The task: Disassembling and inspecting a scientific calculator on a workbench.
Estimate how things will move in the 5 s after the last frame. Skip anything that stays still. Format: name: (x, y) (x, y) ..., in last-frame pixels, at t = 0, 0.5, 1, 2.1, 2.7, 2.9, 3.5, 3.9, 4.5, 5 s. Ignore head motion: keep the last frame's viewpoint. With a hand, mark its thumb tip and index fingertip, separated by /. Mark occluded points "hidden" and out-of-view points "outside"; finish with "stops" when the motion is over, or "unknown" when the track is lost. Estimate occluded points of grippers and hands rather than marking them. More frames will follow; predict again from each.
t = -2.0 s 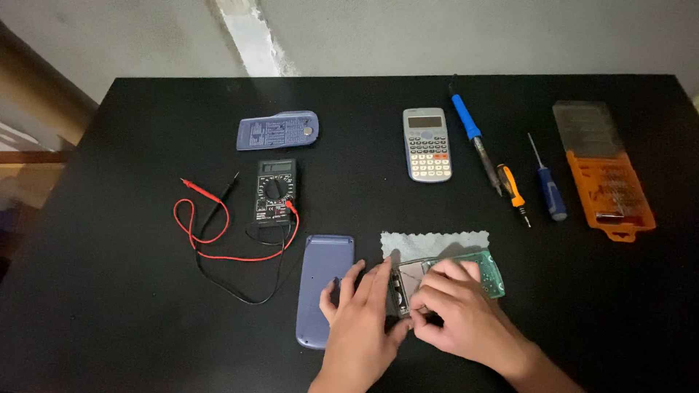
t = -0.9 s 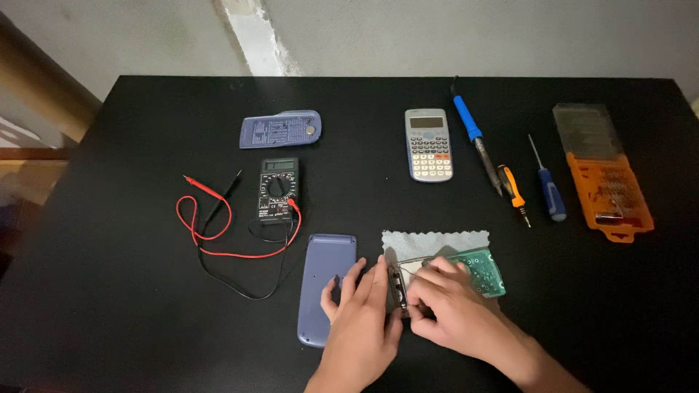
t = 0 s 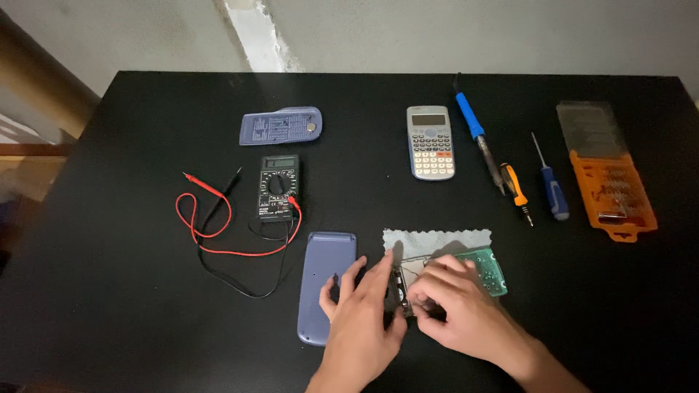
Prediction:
blue calculator back cover: (325, 286) (325, 286) (325, 286) (335, 282) (336, 282) (336, 282) (351, 283) (393, 290) (458, 259) (489, 252)
opened scientific calculator with green circuit board: (448, 281) (447, 280) (444, 282) (453, 284) (473, 281) stops
left hand: (394, 320)/(390, 254) (394, 320)/(389, 255) (386, 315)/(378, 260) (358, 306)/(337, 256) (360, 305)/(337, 253) (361, 306)/(338, 255) (385, 325)/(313, 242) (389, 292)/(371, 264) (430, 303)/(388, 233) (424, 319)/(398, 230)
right hand: (420, 313)/(419, 310) (422, 312)/(422, 307) (459, 293)/(452, 277) (494, 303)/(492, 258) (492, 315)/(489, 250) (495, 310)/(488, 251) (447, 362)/(436, 295) (421, 356)/(436, 288) (493, 317)/(487, 226) (543, 229)/(486, 252)

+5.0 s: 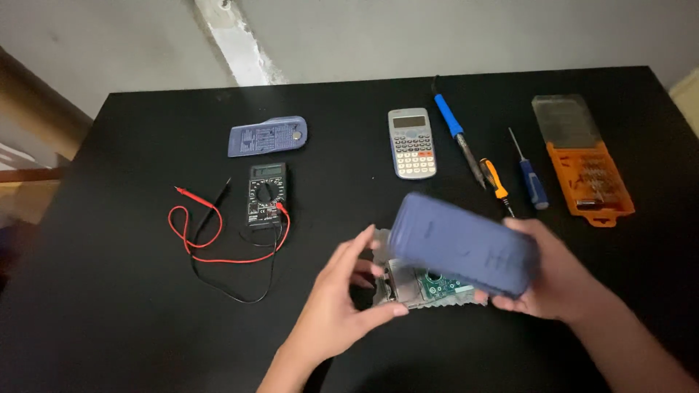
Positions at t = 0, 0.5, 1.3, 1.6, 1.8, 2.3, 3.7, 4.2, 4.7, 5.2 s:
blue calculator back cover: (463, 246) (443, 241) (452, 225) (443, 229) (438, 215) (428, 202) (427, 207) (427, 205) (426, 204) (430, 187)
left hand: (403, 312)/(374, 229) (414, 303)/(376, 211) (381, 293)/(377, 208) (403, 279)/(384, 205) (398, 253)/(382, 191) (386, 239)/(376, 183) (381, 235)/(380, 189) (383, 232)/(379, 188) (382, 234)/(376, 185) (378, 213)/(376, 162)
right hand: (513, 220)/(464, 246) (481, 203)/(451, 230) (485, 188)/(461, 231) (474, 194)/(458, 233) (471, 175)/(457, 209) (478, 189)/(476, 188) (475, 202)/(471, 199) (476, 201)/(471, 197) (475, 201)/(470, 194) (495, 177)/(476, 194)

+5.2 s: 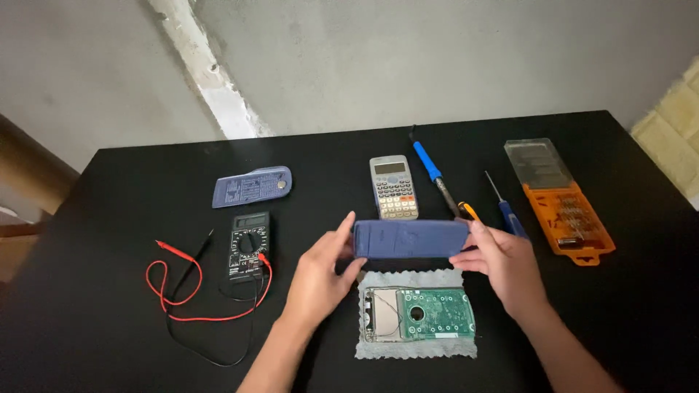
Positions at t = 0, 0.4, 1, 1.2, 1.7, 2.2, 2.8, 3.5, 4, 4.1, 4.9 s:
blue calculator back cover: (411, 239) (409, 255) (426, 289) (424, 300) (420, 309) (421, 312) stops
left hand: (361, 267)/(355, 216) (359, 278)/(374, 235) (374, 338)/(368, 248) (370, 333)/(367, 259) (373, 352)/(371, 279) (370, 361)/(375, 285) (375, 360)/(383, 295) (373, 362)/(383, 302) (381, 362)/(381, 295) (379, 360)/(381, 296) (391, 349)/(382, 287)
right hand: (476, 226)/(460, 243) (473, 245)/(450, 232) (477, 333)/(462, 260) (475, 345)/(460, 269) (468, 347)/(451, 275) (468, 352)/(450, 279) (467, 353)/(449, 296) (467, 359)/(450, 302) (468, 356)/(450, 297) (467, 355)/(451, 298) (462, 332)/(455, 291)

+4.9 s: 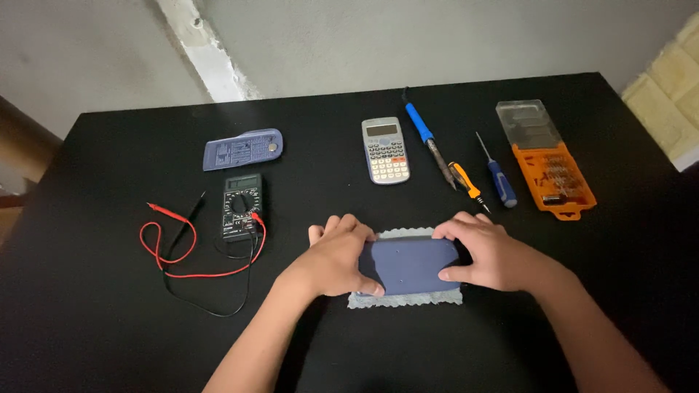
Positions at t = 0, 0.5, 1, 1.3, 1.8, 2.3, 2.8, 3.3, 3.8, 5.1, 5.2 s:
blue calculator back cover: (410, 266) (410, 265) (418, 296) (422, 280) (408, 260) (403, 244) (399, 230) (399, 232) (426, 309) (390, 312) (388, 312)
opened scientific calculator with green circuit board: hidden hidden (417, 289) (422, 265) (404, 231) (406, 242) (400, 257) (399, 257) hidden (387, 279) (385, 281)
left hand: (377, 295)/(370, 241) (371, 277)/(369, 244) (378, 313)/(383, 291) (380, 290)/(387, 269) (349, 248)/(345, 200) (365, 245)/(374, 219) (374, 253)/(379, 252) (381, 256)/(379, 243) (394, 351)/(413, 340) (361, 270)/(364, 266) (361, 272)/(365, 268)
right hand: (444, 280)/(439, 243) (447, 279)/(437, 242) (464, 310)/(455, 287) (469, 279)/(462, 267) (445, 243)/(443, 245) (452, 238)/(433, 226) (437, 249)/(422, 248) (437, 248)/(426, 243) (488, 312)/(462, 283) (449, 266)/(424, 266) (447, 266)/(423, 274)

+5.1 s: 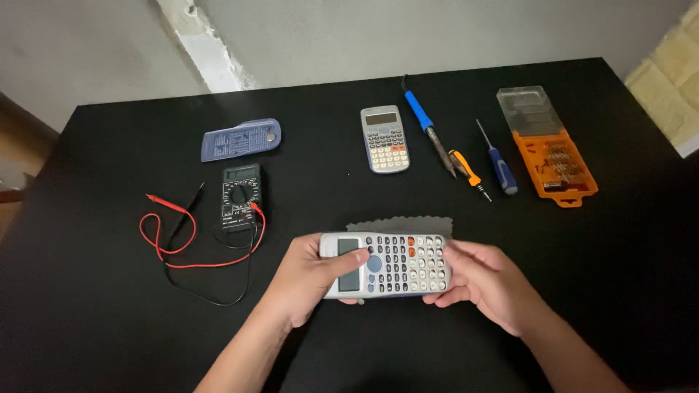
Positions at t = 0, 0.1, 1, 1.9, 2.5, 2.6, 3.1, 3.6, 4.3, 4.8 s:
blue calculator back cover: (390, 299) (388, 299) (404, 244) (407, 245) (403, 244) (403, 245) (403, 244) (404, 238) (402, 218) (401, 219)
opened scientific calculator with green circuit board: (387, 265) (385, 267) hidden hidden hidden hidden hidden hidden (403, 225) (402, 225)
left hand: (361, 256)/(364, 253) (361, 258)/(365, 256) (374, 272)/(382, 256) (377, 279)/(376, 222) (373, 279)/(378, 219) (374, 282)/(377, 221) (376, 274)/(382, 217) (371, 263)/(384, 233) (374, 227)/(380, 213) (372, 226)/(381, 213)
right hand: (449, 252)/(424, 254) (448, 253)/(423, 261) (472, 248)/(453, 242) (444, 273)/(432, 223) (439, 279)/(425, 220) (440, 279)/(429, 221) (438, 279)/(420, 224) (443, 272)/(427, 238) (447, 232)/(439, 208) (451, 231)/(442, 208)

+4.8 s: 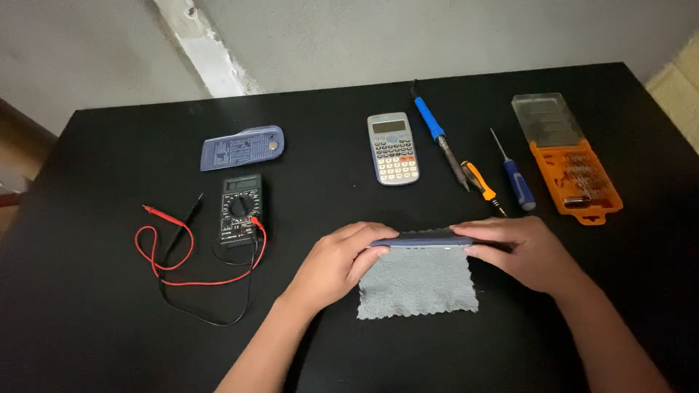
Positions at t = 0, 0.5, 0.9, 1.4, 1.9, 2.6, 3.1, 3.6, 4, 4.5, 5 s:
blue calculator back cover: (417, 240) (417, 238) (415, 216) (408, 215) (403, 226) (395, 242) (413, 256) (418, 260) (416, 256) (433, 227) (522, 276)
opened scientific calculator with green circuit board: (417, 247) (416, 245) (413, 245) (405, 244) (370, 221) (397, 252) (405, 265) (414, 279) (421, 291) (421, 291) (418, 272)
left hand: (386, 250)/(396, 235) (380, 246)/(393, 233) (377, 237)/(380, 221) (375, 234)/(368, 205) (351, 223)/(376, 218) (383, 263)/(395, 241) (355, 257)/(387, 235) (375, 301)/(380, 239) (377, 292)/(381, 228) (372, 264)/(366, 200) (374, 311)/(368, 228)
right hand: (470, 253)/(460, 228) (469, 248)/(461, 226) (474, 236)/(465, 222) (465, 240)/(458, 233) (435, 253)/(422, 249) (456, 252)/(455, 231) (480, 271)/(471, 260) (482, 292)/(459, 253) (462, 285)/(439, 224) (479, 263)/(455, 214) (568, 254)/(538, 280)

